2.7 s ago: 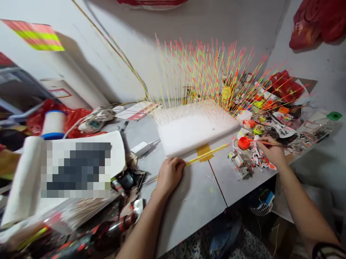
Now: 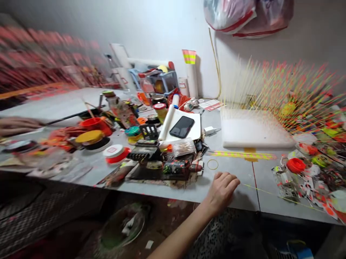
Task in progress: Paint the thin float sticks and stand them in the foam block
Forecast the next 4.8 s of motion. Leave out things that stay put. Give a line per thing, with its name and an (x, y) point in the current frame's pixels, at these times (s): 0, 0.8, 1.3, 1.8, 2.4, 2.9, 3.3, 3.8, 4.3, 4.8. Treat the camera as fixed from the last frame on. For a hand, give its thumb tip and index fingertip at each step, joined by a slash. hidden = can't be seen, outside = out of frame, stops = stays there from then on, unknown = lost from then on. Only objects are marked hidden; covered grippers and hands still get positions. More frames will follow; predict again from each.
orange paintbrush: hidden hidden outside (324, 228) (308, 213) (305, 210) (305, 212) (303, 209) (304, 209) (307, 218)
thin yellow float stick: (258, 189) (257, 187) (256, 171) (255, 171) (254, 169) (254, 170) (252, 170) (252, 169) (253, 169) (250, 170)
left hand: (231, 183)/(239, 184) (232, 178)/(238, 181) (244, 170)/(247, 171) (243, 170)/(246, 171) (239, 169)/(242, 169) (240, 168)/(243, 169) (238, 169)/(242, 169) (239, 169)/(242, 169) (240, 168)/(242, 168) (232, 168)/(234, 168)

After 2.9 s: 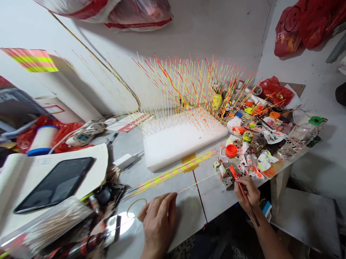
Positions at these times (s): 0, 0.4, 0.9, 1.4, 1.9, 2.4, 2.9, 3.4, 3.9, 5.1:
orange paintbrush: (244, 196) (244, 199) (242, 197) (244, 196) (246, 204) (233, 206) (233, 205) (231, 209) (224, 211) (216, 218)
thin yellow float stick: (191, 186) (190, 187) (190, 187) (191, 186) (188, 189) (181, 193) (182, 192) (181, 192) (182, 193) (180, 194)
left hand: (172, 198)/(177, 195) (171, 199)/(176, 195) (172, 198)/(176, 195) (172, 197)/(176, 195) (160, 205)/(164, 202) (151, 211)/(155, 207) (150, 212)/(155, 207) (150, 211)/(155, 208) stops
right hand: (237, 184)/(236, 183) (237, 186)/(236, 185) (236, 185)/(234, 184) (237, 183)/(236, 182) (238, 192)/(236, 192) (227, 192)/(225, 191) (227, 190)/(224, 190) (226, 196)/(223, 195) (219, 197)/(215, 196) (211, 203)/(207, 203)

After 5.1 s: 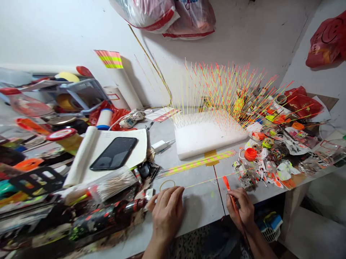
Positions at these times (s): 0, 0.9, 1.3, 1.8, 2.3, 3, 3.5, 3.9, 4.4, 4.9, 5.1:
orange paintbrush: (236, 211) (233, 217) (227, 215) (226, 212) (276, 184) (267, 143) (271, 145) (269, 159) (232, 221) (218, 217) (217, 215)
right hand: (231, 197)/(228, 195) (227, 203)/(224, 202) (222, 200)/(219, 199) (223, 200)/(220, 198) (261, 174)/(260, 173) (254, 147)/(257, 150) (260, 145)/(262, 150) (259, 159)/(257, 159) (229, 210)/(227, 210) (215, 207)/(211, 206) (214, 206)/(211, 205)

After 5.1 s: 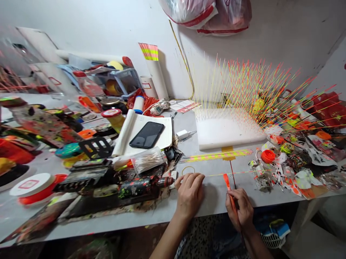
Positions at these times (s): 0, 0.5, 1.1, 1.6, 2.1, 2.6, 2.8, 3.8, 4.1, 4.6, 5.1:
orange paintbrush: (233, 205) (234, 204) (225, 212) (225, 209) (225, 213) (215, 213) (215, 212) (205, 216) (204, 212) (206, 215) (197, 218)
thin yellow float stick: (218, 175) (219, 174) (218, 176) (219, 176) (218, 176) (210, 177) (210, 177) (207, 178) (206, 178) (207, 178) (203, 178)
left hand: (200, 179)/(205, 177) (199, 179)/(205, 177) (199, 179)/(205, 178) (199, 180)/(205, 178) (197, 180)/(203, 179) (189, 182)/(196, 180) (188, 182)/(196, 180) (185, 183)/(193, 180) (185, 183)/(192, 180) (185, 183)/(193, 181) (178, 185)/(186, 180)
right hand: (230, 196)/(228, 194) (230, 195)/(228, 194) (222, 201)/(219, 199) (222, 198)/(219, 195) (222, 204)/(218, 201) (213, 202)/(209, 199) (213, 201)/(209, 198) (203, 206)/(199, 203) (203, 203)/(199, 200) (204, 207)/(199, 204) (195, 209)/(189, 207)

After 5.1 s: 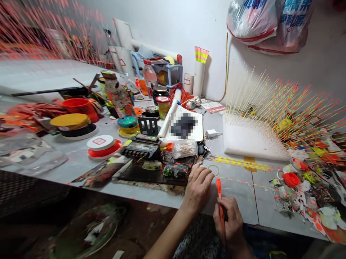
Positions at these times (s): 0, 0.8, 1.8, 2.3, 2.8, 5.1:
orange paintbrush: (222, 216) (220, 212) (250, 239) (290, 228) (281, 211) outside
thin yellow float stick: (231, 180) (231, 181) (246, 176) (250, 115) (254, 140) hidden
left hand: (208, 179)/(215, 177) (208, 180)/(214, 177) (225, 174)/(227, 175) (265, 154)/(263, 155) (266, 151)/(266, 152) (257, 193)/(255, 194)
right hand: (220, 207)/(217, 203) (218, 204)/(215, 199) (251, 238)/(251, 243) (287, 224)/(289, 223) (278, 214)/(282, 212) outside

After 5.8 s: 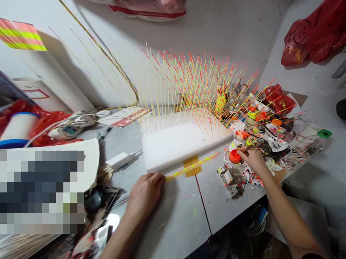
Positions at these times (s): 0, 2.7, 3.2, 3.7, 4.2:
orange paintbrush: (249, 149) hidden (268, 216) (252, 208) (249, 206)
thin yellow float stick: hidden (180, 206) (201, 194) (195, 194) (194, 194)
left hand: (163, 179)/(166, 181) (154, 224)/(164, 221) (187, 203)/(190, 201) (168, 211)/(174, 206) (167, 211)/(172, 207)

